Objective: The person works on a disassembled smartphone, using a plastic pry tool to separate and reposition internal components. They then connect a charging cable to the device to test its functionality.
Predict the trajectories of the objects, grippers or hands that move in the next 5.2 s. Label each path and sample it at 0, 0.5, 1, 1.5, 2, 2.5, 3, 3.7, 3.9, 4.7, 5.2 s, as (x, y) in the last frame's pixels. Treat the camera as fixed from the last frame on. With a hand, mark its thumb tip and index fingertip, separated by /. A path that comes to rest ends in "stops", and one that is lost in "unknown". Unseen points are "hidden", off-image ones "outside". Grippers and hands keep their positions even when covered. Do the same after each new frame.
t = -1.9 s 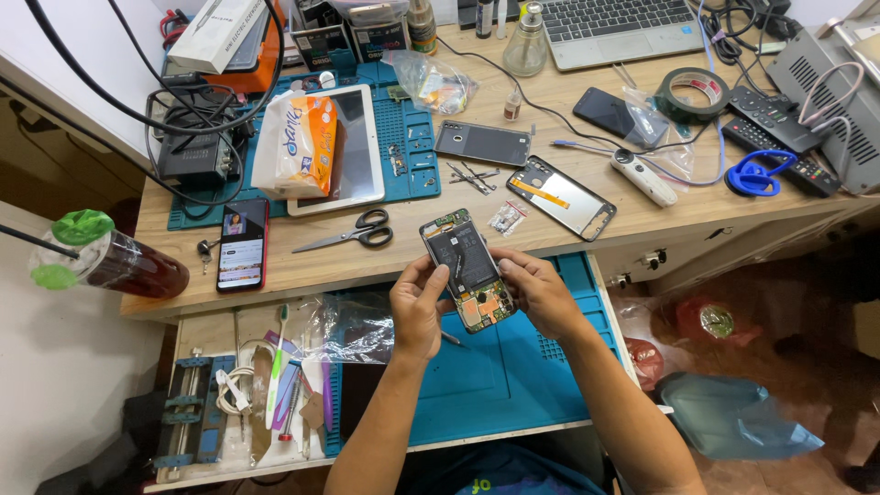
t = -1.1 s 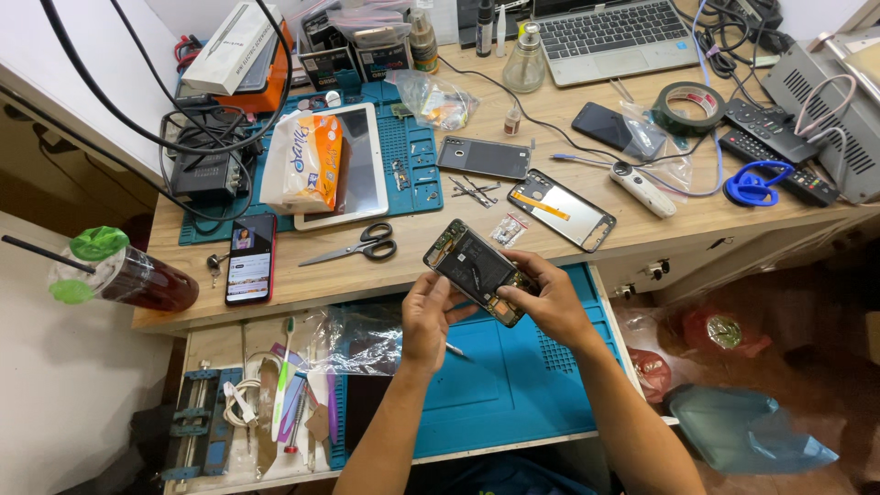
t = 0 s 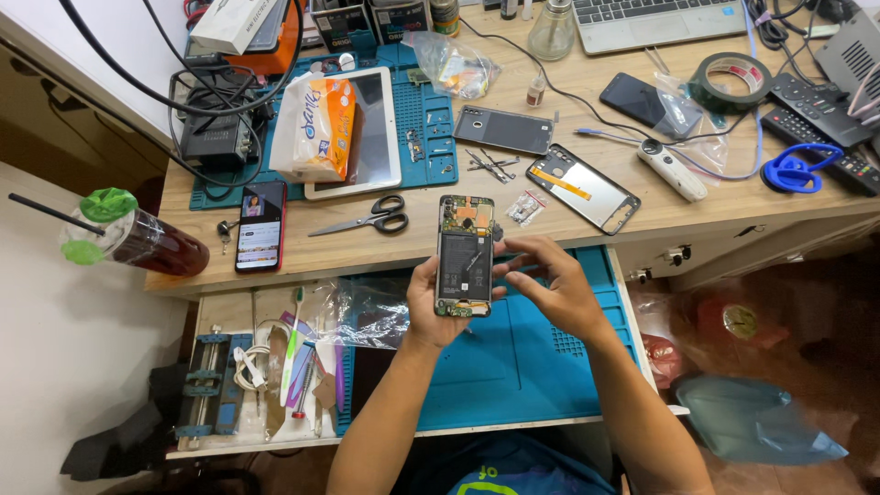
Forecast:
opened smartphone with exposed battery and circuit board: (465, 256) (455, 252) (469, 256) (486, 265) (492, 268) (493, 267) (488, 266) (482, 263) (484, 264) (431, 245) (437, 250)
left hand: (432, 257)/(478, 238) (422, 252)/(465, 230) (439, 254)/(483, 239) (454, 256)/(503, 249) (459, 258)/(508, 256) (462, 256)/(511, 254) (456, 251)/(507, 249) (445, 250)/(499, 244) (447, 250)/(497, 244) (396, 243)/(435, 218) (396, 246)/(444, 223)
right hand: (505, 273)/(500, 236) (494, 279)/(488, 245) (503, 271)/(498, 239) (515, 260)/(508, 242) (521, 255)/(511, 242) (520, 257)/(514, 243) (517, 256)/(508, 240) (511, 262)/(502, 234) (513, 260)/(504, 234) (524, 245)/(516, 234) (565, 185)/(562, 172)

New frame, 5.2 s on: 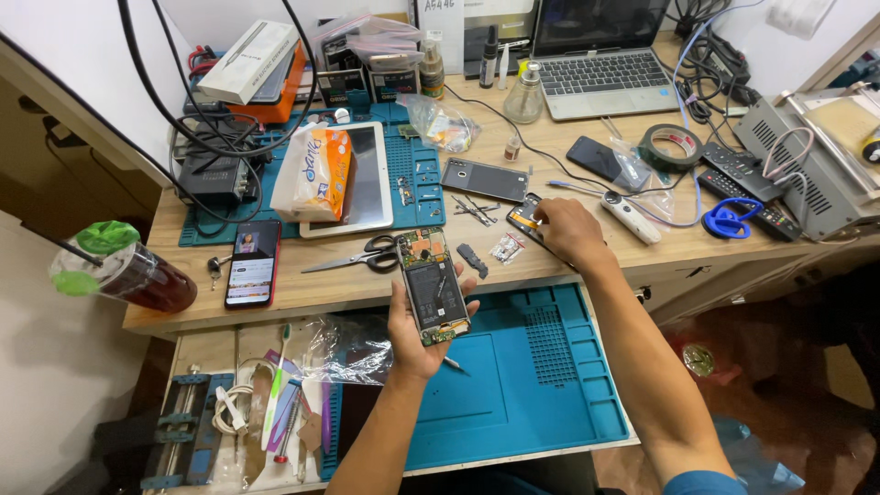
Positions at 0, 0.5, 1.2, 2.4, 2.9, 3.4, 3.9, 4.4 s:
opened smartphone with exposed battery and circuit board: (432, 285) (432, 286) (436, 287) (443, 287) (465, 296) stops
thin orange and black flex strip: (525, 224) (536, 217) (541, 204) (498, 295) (492, 304) (520, 282) (492, 312) (487, 311)
left hand: (394, 281)/(438, 261) (393, 280)/(439, 260) (398, 282)/(443, 262) (406, 278)/(454, 261) (441, 286)/(478, 273) stops
right hand: (541, 229)/(538, 219) (539, 230)/(537, 223) (553, 222)/(550, 216) (498, 295)/(496, 292) (496, 304)/(494, 302) (526, 286)/(527, 286) (498, 311)/(487, 312) (493, 310)/(485, 312)

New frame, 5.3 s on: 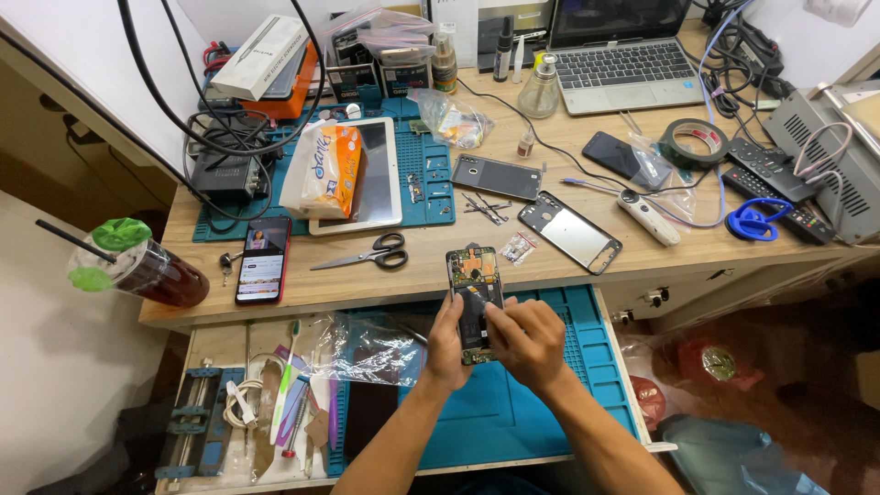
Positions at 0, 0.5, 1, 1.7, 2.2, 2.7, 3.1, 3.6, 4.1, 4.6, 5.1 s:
opened smartphone with exposed battery and circuit board: (474, 297) (473, 294) (494, 317) (502, 325) (502, 327) (501, 327) (498, 326) (498, 327) stops
thin orange and black flex strip: (481, 305) (467, 302) (488, 333) (495, 340) stops
left hand: (460, 295)/(475, 275) (464, 286)/(478, 275) (487, 302)/(503, 290) (504, 313)/(517, 308) (503, 318)/(514, 310) (503, 315)/(514, 307) (503, 318)/(509, 310) (500, 316)/(508, 309) (499, 315)/(508, 298) stops
right hand: (492, 305)/(486, 307) (462, 339)/(464, 315) (500, 296)/(525, 254) (496, 299)/(512, 254) (501, 298)/(510, 257) (501, 302)/(507, 266) stops

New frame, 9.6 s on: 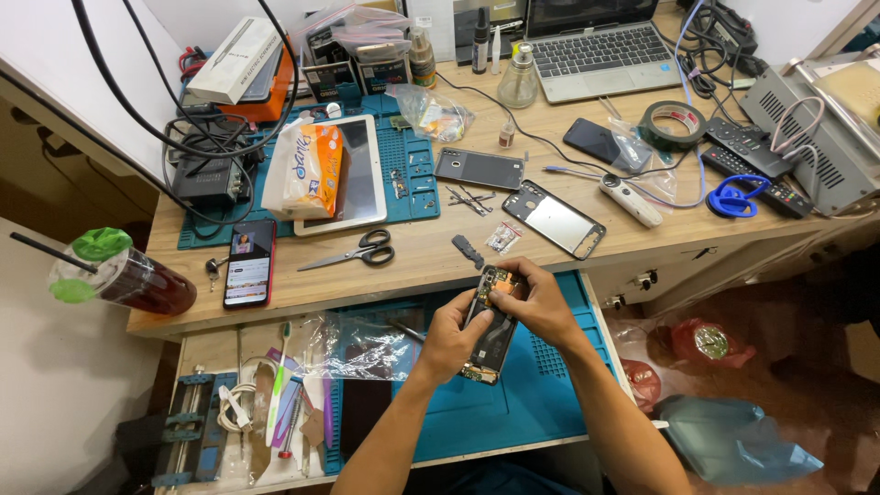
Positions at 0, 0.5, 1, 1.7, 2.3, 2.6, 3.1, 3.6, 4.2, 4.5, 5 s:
opened smartphone with exposed battery and circuit board: (492, 326) (490, 324) (491, 325) (431, 276) (453, 272) (469, 281) (474, 287) (477, 337) (473, 339) (473, 350) (476, 348)
thin orange and black flex strip: (483, 341) (481, 340) (481, 340) (431, 292) (465, 285) (484, 289) (490, 293) (495, 330) (489, 329) (487, 339) (489, 337)
left hand: (495, 314)/(500, 289) (491, 314)/(499, 289) (492, 315)/(499, 289) (418, 280)/(407, 261) (370, 284)/(411, 257) (383, 274)/(440, 259) (411, 277)/(441, 273) (480, 305)/(483, 306) (463, 290)/(475, 298) (472, 297)/(475, 308) (477, 293)/(474, 316)
right hand: (490, 294)/(493, 266) (487, 293)/(491, 265) (487, 291)/(490, 268) (466, 304)/(465, 273) (506, 283)/(518, 232) (525, 269)/(522, 247) (530, 270)/(521, 254) (512, 292)/(499, 281) (502, 293)/(491, 284) (494, 299)/(480, 291) (495, 296)/(484, 287)

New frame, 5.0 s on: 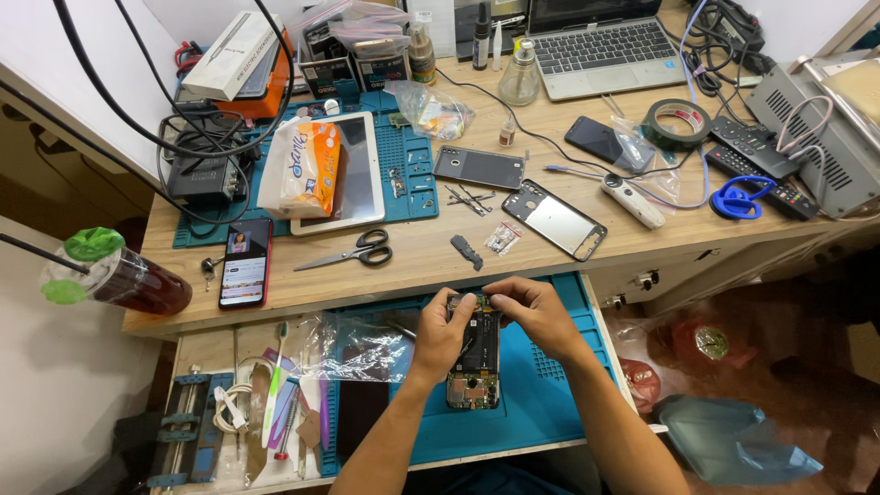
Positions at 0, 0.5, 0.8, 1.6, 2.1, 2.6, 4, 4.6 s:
left hand: (476, 295)/(473, 319) (485, 309)/(478, 315) (485, 312)/(474, 314) (495, 324)/(481, 312) (508, 339)/(482, 312) (500, 328)/(479, 313) (475, 298)/(471, 321) (473, 297)/(472, 319)

